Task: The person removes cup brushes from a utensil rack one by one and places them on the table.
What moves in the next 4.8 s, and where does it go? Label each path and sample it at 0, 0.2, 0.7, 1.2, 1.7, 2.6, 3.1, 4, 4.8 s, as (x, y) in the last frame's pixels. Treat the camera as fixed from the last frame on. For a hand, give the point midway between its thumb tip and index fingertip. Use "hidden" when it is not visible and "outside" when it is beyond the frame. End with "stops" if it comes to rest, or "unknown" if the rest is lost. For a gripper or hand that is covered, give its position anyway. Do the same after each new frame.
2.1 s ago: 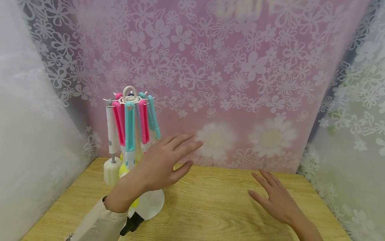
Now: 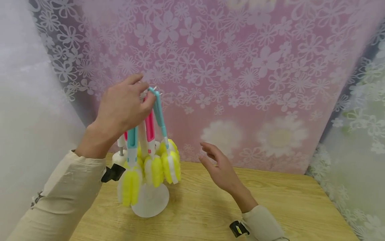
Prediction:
teal-handled yellow sponge brush: (165, 140) (165, 140) (164, 138) (167, 137) (188, 138) (196, 191) (192, 201) (191, 203) (187, 202)
left hand: (155, 91) (155, 93) (156, 97) (156, 99) (155, 100) (155, 98) (155, 98) (155, 97) (155, 87)
right hand: (204, 149) (193, 140) (169, 131) (170, 131) (190, 132) (200, 175) (197, 187) (196, 191) (206, 183)

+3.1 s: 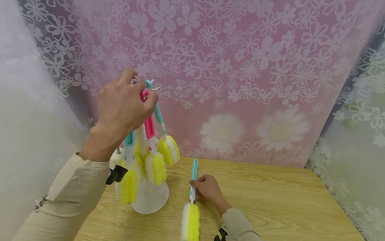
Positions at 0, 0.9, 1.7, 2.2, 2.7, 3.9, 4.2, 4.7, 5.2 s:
teal-handled yellow sponge brush: (163, 127) (163, 127) (163, 127) (163, 127) (163, 127) (154, 139) (160, 139) (190, 137) (216, 175)
left hand: (151, 93) (152, 92) (151, 82) (148, 87) (141, 92) (145, 96) stops
right hand: (197, 183) (195, 188) (206, 179) (211, 173) (209, 164) (158, 128) (163, 128) (192, 124) (218, 153)

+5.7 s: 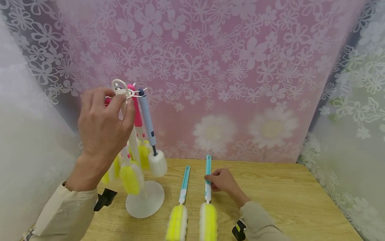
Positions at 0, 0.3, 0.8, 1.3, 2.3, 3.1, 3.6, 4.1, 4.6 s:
teal-handled yellow sponge brush: (208, 197) (204, 202) (202, 204) (199, 205) (199, 201) stops
blue-handled white sponge brush: (152, 134) (152, 134) (152, 134) (152, 134) (152, 134) (145, 134) (152, 131) (191, 135) (220, 172)
right hand: (211, 178) (207, 185) (205, 188) (204, 189) (206, 175) (154, 136) (165, 136) (197, 139) (222, 166)

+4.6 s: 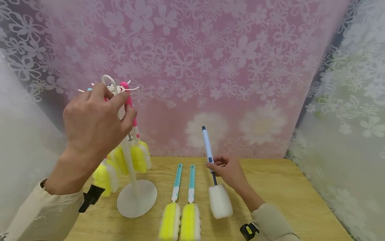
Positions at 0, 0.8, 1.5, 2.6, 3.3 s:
blue-handled white sponge brush: (212, 169) (210, 197) (209, 200) (203, 186) (203, 186)
left hand: (129, 99) (126, 98) (124, 99) (117, 95) (122, 101)
right hand: (213, 163) (212, 190) (210, 191) (204, 170) (153, 145)

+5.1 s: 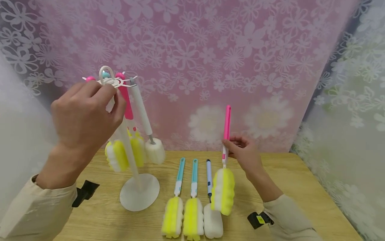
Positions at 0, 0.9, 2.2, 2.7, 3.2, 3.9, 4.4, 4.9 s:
pink-handled yellow sponge brush: (224, 159) (231, 193) stops
white-handled white sponge brush: (147, 125) (147, 125) (147, 125) (147, 125) (147, 125) (141, 138) (138, 138) (177, 129)
left hand: (114, 98) (115, 98) (121, 85) (119, 91) (123, 95) (118, 96) stops
right hand: (228, 141) (233, 178) (234, 178) (232, 167) (214, 158) (148, 134) (145, 135) (183, 127)

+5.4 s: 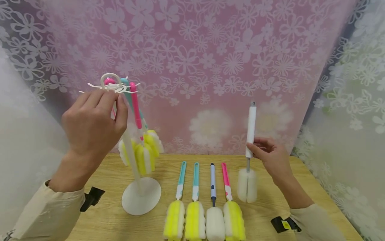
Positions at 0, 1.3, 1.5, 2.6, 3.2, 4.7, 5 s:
white-handled white sponge brush: (249, 153) (249, 200) (249, 200) (248, 200) (245, 199) stops
left hand: (121, 100) (122, 98) (122, 96) (124, 97) (126, 100) (135, 96) (133, 94)
right hand: (253, 143) (249, 190) (249, 190) (248, 191) (256, 186) (150, 129) (144, 128)

